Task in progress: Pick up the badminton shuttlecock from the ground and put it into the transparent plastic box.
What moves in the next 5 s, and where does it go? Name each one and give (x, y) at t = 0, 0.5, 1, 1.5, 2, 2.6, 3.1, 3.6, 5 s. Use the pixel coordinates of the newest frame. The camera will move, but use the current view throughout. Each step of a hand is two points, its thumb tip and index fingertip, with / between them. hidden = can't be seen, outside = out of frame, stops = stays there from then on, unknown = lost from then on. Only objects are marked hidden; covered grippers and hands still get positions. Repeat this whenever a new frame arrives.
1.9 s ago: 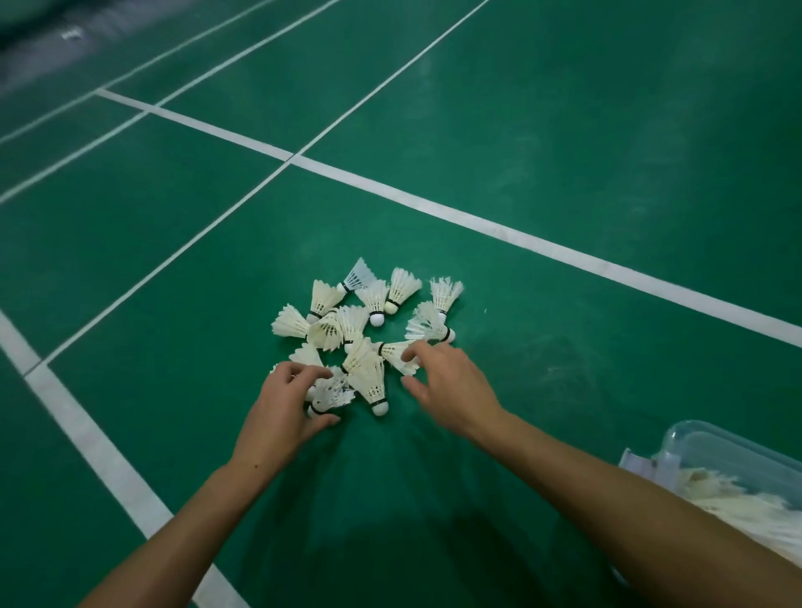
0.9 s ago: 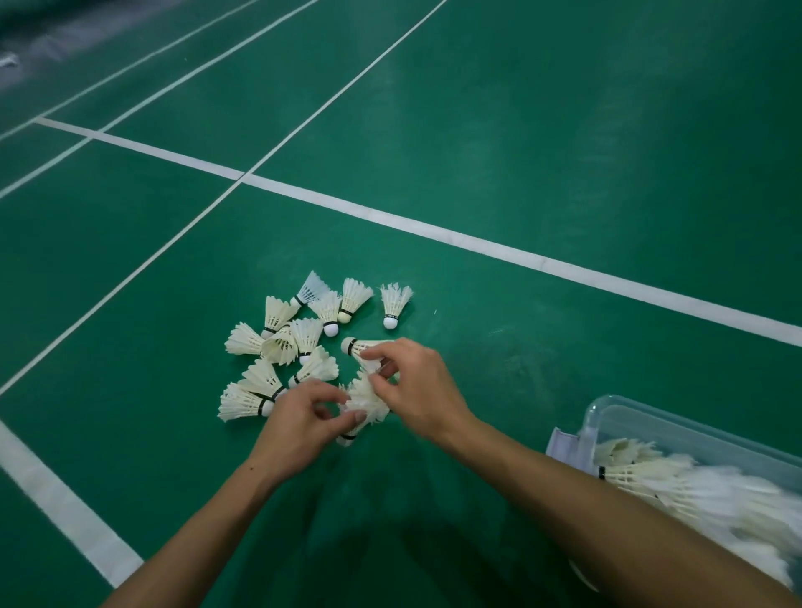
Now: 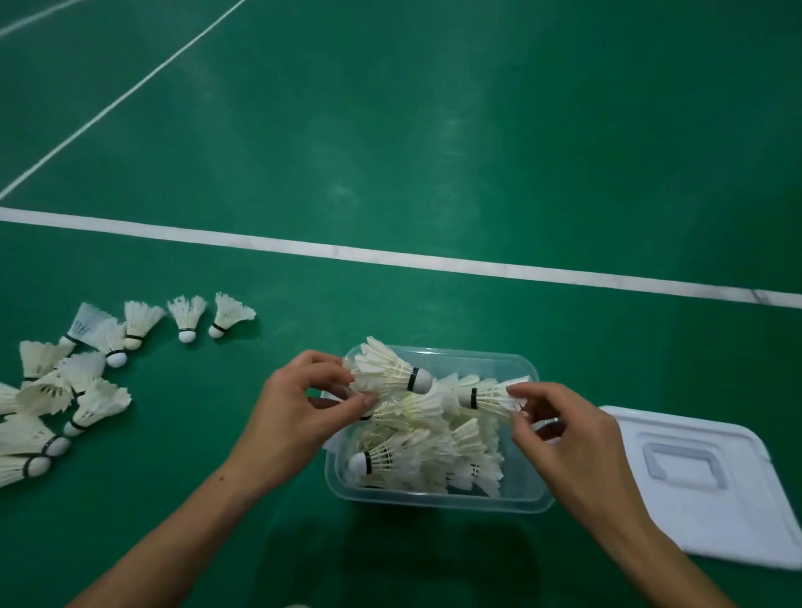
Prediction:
white feather shuttlecock: (494, 399) (472, 406) hidden hidden hidden hidden hidden hidden hidden
white feather shuttlecock: (390, 371) (421, 383) (429, 387) (444, 390) (495, 397) (470, 397) hidden hidden hidden
white feather shuttlecock: (355, 391) (375, 397) (378, 382) (397, 369) (397, 384) (399, 387) (458, 379) (533, 384) hidden
left hand: (373, 403)/(361, 397) (403, 406)/(391, 402) (405, 401)/(396, 396) (405, 388)/(432, 343) (410, 402)/(402, 344) (417, 401)/(407, 345) (460, 408)/(473, 346) (480, 435)/(470, 376) (383, 360)/(365, 338)
right hand: (515, 422)/(507, 396) (452, 422)/(446, 406) (481, 392)/(472, 349) (464, 396)/(467, 375) (506, 418)/(513, 408) (474, 423)/(480, 402) (457, 402)/(467, 390) (544, 395)/(554, 402) (418, 369)/(430, 346)

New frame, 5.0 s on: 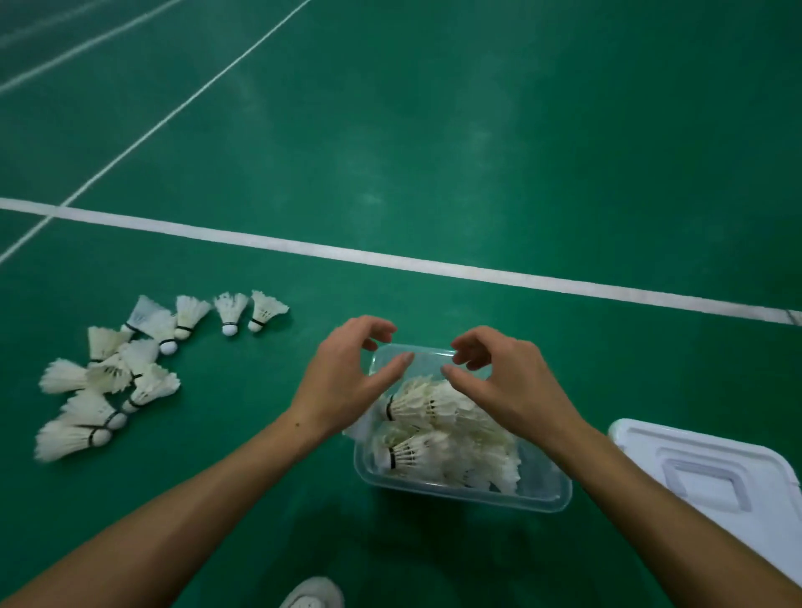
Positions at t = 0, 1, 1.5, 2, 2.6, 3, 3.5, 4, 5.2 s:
white feather shuttlecock: (188, 315) (188, 315) (222, 333) (300, 352) (348, 407) (339, 432) (349, 419) (371, 405) (425, 388)
white feather shuttlecock: (231, 312) (231, 312) (244, 312) (324, 304) (361, 353) (367, 385) (399, 379) (443, 378) hidden
white feather shuttlecock: (264, 310) (264, 310) (259, 315) (382, 323) (405, 436) (400, 430) hidden hidden hidden
left hand: (410, 357)/(394, 336) (199, 310)/(199, 282) (243, 316)/(239, 309) (316, 323)/(309, 324) (352, 380)/(345, 378) (361, 407)/(355, 402) (387, 398)/(385, 389) (396, 387)/(409, 350) (438, 391)/(434, 384)
right hand: (442, 367)/(454, 347) (252, 302)/(260, 279) (258, 306)/(250, 283) (387, 331)/(389, 292) (409, 441)/(417, 396) (391, 438)/(412, 392) (416, 407)/(419, 360) (452, 404)/(459, 365) (435, 400)/(444, 359)

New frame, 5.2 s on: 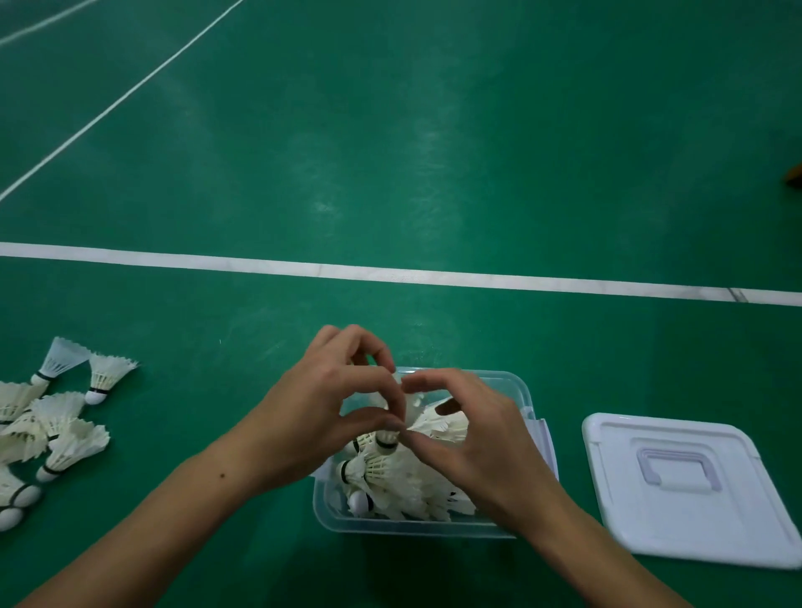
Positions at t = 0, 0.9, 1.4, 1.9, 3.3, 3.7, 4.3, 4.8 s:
white feather shuttlecock: (388, 424) (409, 475) (402, 477) hidden hidden hidden hidden hidden
white feather shuttlecock: (74, 448) (74, 448) (74, 448) (74, 448) (114, 413) (329, 356) (488, 471) (438, 475)
white feather shuttlecock: (13, 489) (13, 489) (13, 489) (13, 489) (47, 431) (266, 367) (399, 409) (404, 422)
white feather shuttlecock: (8, 518) (8, 518) (8, 518) (8, 518) (50, 468) (249, 400) (366, 438) (373, 450)
left hand: (403, 426)/(398, 418) (389, 490)/(385, 440) (383, 504)/(382, 425) (204, 425)/(194, 416) (22, 445)/(9, 458) (240, 386)/(234, 388) (387, 434)/(377, 428) (392, 442)/(384, 434)
right hand: (401, 433)/(407, 385) (426, 498)/(433, 500) (452, 483)/(466, 450) (242, 420)/(263, 399) (109, 422)/(93, 397) (324, 376)/(329, 333) (498, 492)/(504, 450) (432, 492)/(437, 439)

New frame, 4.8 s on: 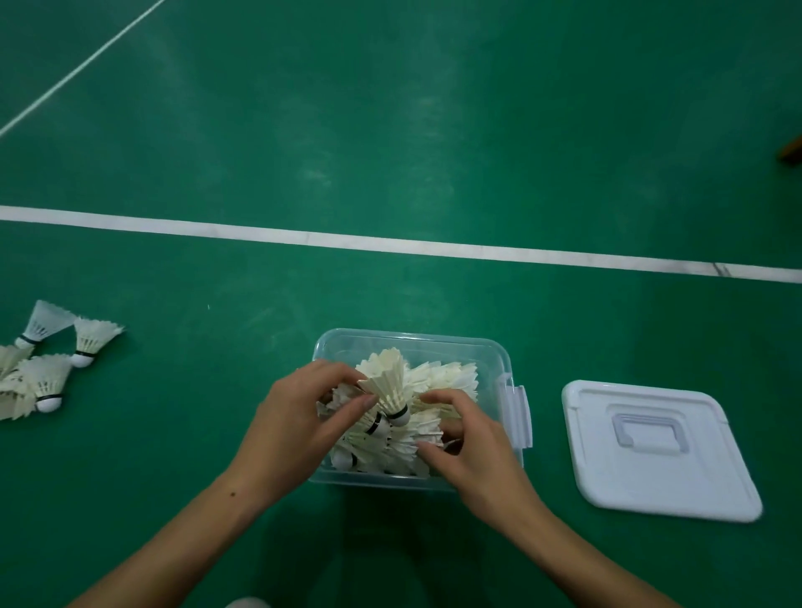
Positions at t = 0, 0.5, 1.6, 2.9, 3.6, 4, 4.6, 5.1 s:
white feather shuttlecock: (387, 384) (409, 382) (448, 443) hidden hidden hidden hidden hidden
white feather shuttlecock: (357, 411) (374, 403) (353, 407) (479, 396) (479, 446) (470, 448) hidden hidden
left hand: (373, 401)/(366, 393) (399, 389)/(391, 383) (362, 404)/(361, 370) (434, 408)/(439, 355) (365, 455)/(357, 433) (357, 474)/(355, 438) (342, 412)/(320, 360) (86, 398)/(63, 385)
right hand: (413, 449)/(419, 399) (441, 394)/(439, 354) (461, 466)/(473, 462) (501, 411)/(500, 375) (486, 464)/(497, 422) (471, 469)/(478, 409) (412, 381)/(427, 342) (146, 370)/(160, 335)

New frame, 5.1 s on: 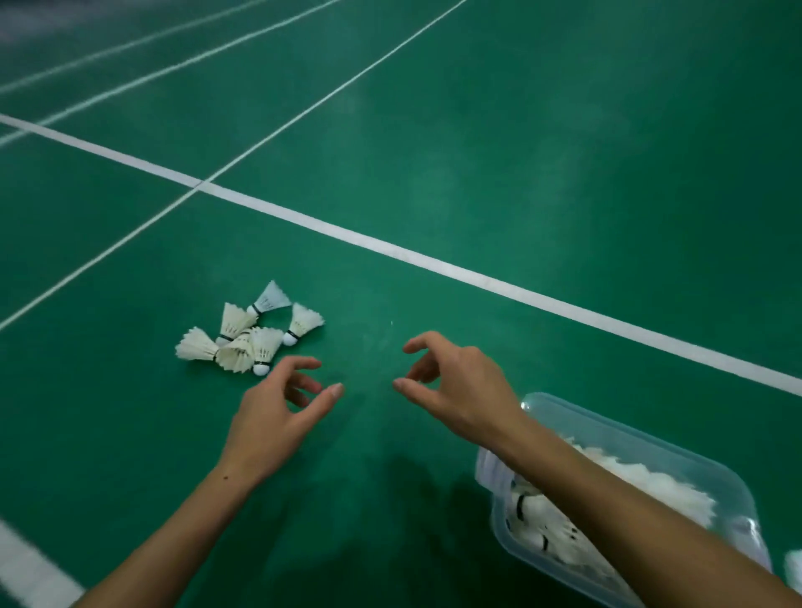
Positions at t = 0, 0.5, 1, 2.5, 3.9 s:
white feather shuttlecock: (234, 353) (234, 353) (243, 336) (495, 355) (605, 463)
white feather shuttlecock: (264, 349) (264, 349) (270, 342) (510, 391) (579, 487)
white feather shuttlecock: (301, 323) (301, 323) (295, 339) (567, 426) hidden
left hand: (343, 390)/(321, 370) (255, 349)/(238, 334) (286, 346)/(255, 324) (500, 422)/(501, 373) (547, 479)/(587, 448)
right hand: (394, 382)/(405, 352) (305, 335)/(308, 313) (293, 334)/(282, 323) (582, 433)/(596, 398) (618, 437)/(589, 418)

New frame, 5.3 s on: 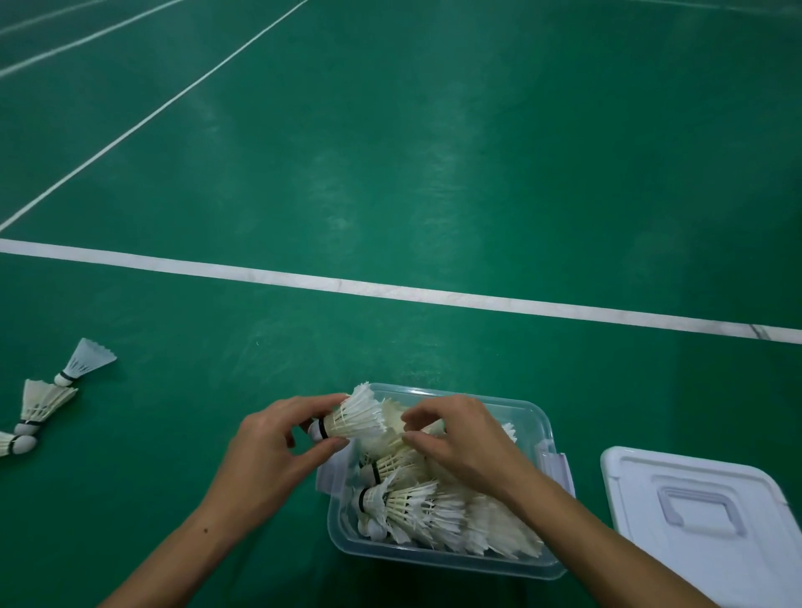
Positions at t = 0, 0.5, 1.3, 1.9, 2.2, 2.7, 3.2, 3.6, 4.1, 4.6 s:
pale blue shuttlecock: (84, 361) (84, 361) (84, 361) (84, 361) (84, 361) (84, 361) (82, 363) (133, 362) (397, 361) (427, 420)
white feather shuttlecock: (41, 404) (41, 404) (41, 404) (41, 404) (41, 404) (41, 404) (66, 401) (90, 378) (307, 389) (378, 396)
white feather shuttlecock: (10, 444) (10, 444) (10, 444) (10, 444) (10, 444) outside (52, 446) (79, 441) (272, 447) (329, 465)
white feather shuttlecock: (348, 417) (401, 396) (409, 428) (411, 425) hidden hidden hidden hidden hidden hidden
left hand: (340, 447)/(345, 397) (400, 427)/(394, 389) (402, 447)/(390, 416) (362, 398)/(341, 363) (211, 417)/(195, 404) outside (65, 408)/(57, 378) (85, 400)/(60, 395) (299, 429)/(288, 415) (382, 426)/(367, 412)
right hand: (403, 430)/(402, 416) (420, 409)/(417, 396) (420, 424)/(424, 422) (412, 392)/(420, 369) (249, 412)/(263, 385) (78, 388)/(94, 374) (84, 378)/(67, 365) (134, 357)/(131, 349) (409, 366)/(409, 349) (442, 418)/(434, 401)

